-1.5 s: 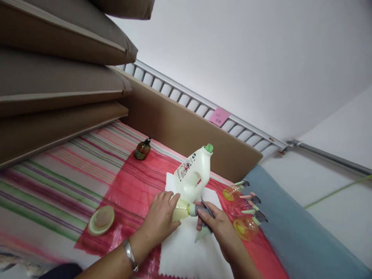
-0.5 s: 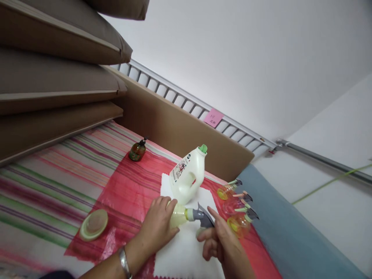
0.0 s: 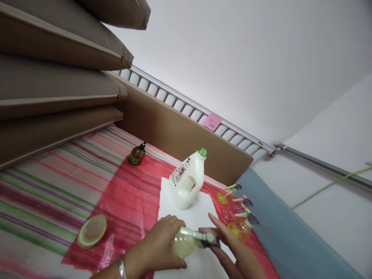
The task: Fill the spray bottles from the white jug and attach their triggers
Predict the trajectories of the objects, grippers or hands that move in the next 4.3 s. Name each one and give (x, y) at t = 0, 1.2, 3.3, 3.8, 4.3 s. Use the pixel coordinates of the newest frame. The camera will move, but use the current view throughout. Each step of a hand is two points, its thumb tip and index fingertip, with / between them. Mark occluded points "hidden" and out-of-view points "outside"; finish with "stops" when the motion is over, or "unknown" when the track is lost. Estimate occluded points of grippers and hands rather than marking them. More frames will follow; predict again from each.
yellow translucent spray bottle: (183, 243) (164, 203) (177, 228) (178, 229) (179, 230)
grey and pale green spray trigger: (208, 239) hidden (133, 220) stops
white jug with green spout: (187, 179) (187, 179) (243, 260) (247, 260) (250, 258)
left hand: (182, 269)/(186, 230) (170, 210)/(162, 185) (180, 247)/(180, 215) (181, 249)/(181, 217) (182, 252)/(182, 218)
right hand: (211, 242)/(205, 216) (155, 216)/(150, 214) (265, 268)/(264, 276) (266, 265)/(265, 273) (272, 267)/(266, 264)

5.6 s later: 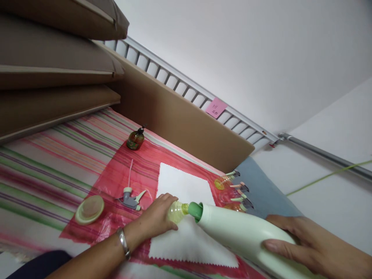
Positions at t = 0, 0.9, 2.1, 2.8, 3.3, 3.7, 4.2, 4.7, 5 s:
yellow translucent spray bottle: (176, 212) (176, 212) (176, 212) (176, 213) (176, 212) (176, 213) (176, 212) (163, 199) (156, 186)
white jug with green spout: (247, 239) (249, 238) (248, 236) (248, 235) (248, 235) (248, 234) (240, 239) (233, 243) (215, 202)
left hand: (177, 231)/(181, 202) (177, 232)/(180, 202) (177, 232)/(180, 202) (176, 232)/(178, 196) (176, 232)/(178, 194) (176, 232)/(178, 193) (176, 231)/(178, 194) (171, 204)/(168, 184) (163, 187)/(160, 170)
right hand: (265, 245)/(265, 247) (267, 246)/(262, 245) (267, 246)/(258, 239) stops

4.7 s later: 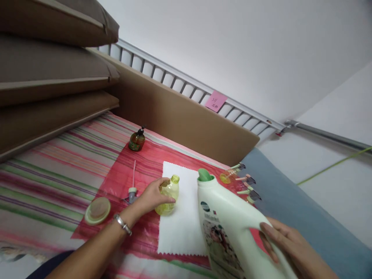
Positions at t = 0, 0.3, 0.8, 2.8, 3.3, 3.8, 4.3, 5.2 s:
yellow translucent spray bottle: (167, 197) (158, 184) (173, 191) (180, 209) (183, 216) (182, 213) (184, 215) (182, 206)
grey and pale green spray trigger: (133, 197) (133, 197) (133, 197) hidden (204, 209) (202, 207) (200, 204) (191, 205)
white jug with green spout: (235, 234) (217, 196) (191, 160) (190, 165) stops
left hand: (175, 201)/(171, 181) (165, 184)/(162, 169) (179, 208)/(174, 178) (183, 230)/(185, 198) (187, 240)/(186, 204) (185, 235)/(186, 200) (181, 229)/(193, 201) (189, 210)/(191, 202)
right hand: (258, 220)/(268, 246) (242, 188)/(238, 200) (200, 170)/(196, 176) unknown

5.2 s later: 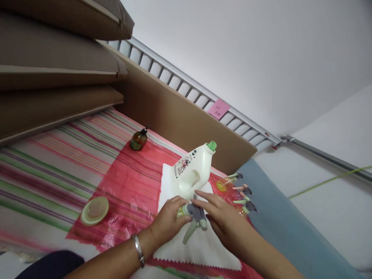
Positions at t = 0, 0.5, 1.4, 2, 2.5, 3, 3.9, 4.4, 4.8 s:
grey and pale green spray trigger: (196, 214) (196, 206) (195, 209) (191, 207) (190, 205) (190, 204) (192, 203) stops
left hand: (189, 217)/(192, 209) (195, 222)/(194, 211) (193, 217)/(192, 208) (187, 213)/(190, 199) (185, 211)/(189, 195) (186, 214)/(191, 203) (186, 216)/(189, 202) (187, 217)/(190, 202) (185, 215)/(189, 205)
right hand: (207, 211)/(191, 200) (191, 205)/(190, 192) (197, 210)/(191, 190) (186, 211)/(184, 199) (183, 207)/(184, 200) (182, 208)/(184, 198) stops

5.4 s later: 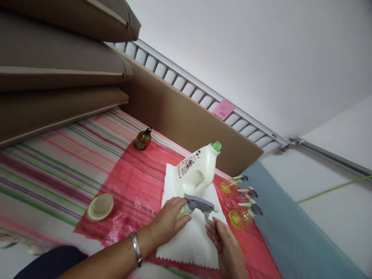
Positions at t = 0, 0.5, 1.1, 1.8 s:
left hand: (190, 217)/(192, 203) (188, 220)/(185, 187) (188, 221)/(185, 187) (185, 229)/(185, 191)
right hand: (216, 221)/(210, 219) (193, 211)/(187, 196) (190, 207)/(188, 197) (198, 216)/(199, 194)

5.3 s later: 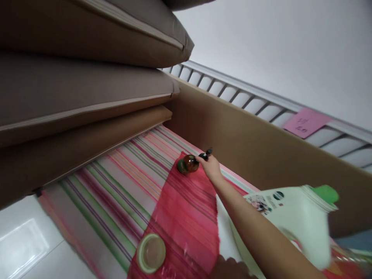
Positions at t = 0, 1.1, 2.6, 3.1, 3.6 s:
white jug with green spout: (291, 225) (291, 225) (291, 225) (281, 224) outside
dark green round bottle: (188, 164) outside outside outside outside
black pump head: (206, 155) outside outside outside outside
left hand: outside outside/(250, 236) outside unknown
right hand: (196, 156)/(198, 156) outside/(279, 267) outside (288, 239)/(288, 235) outside/(356, 274)

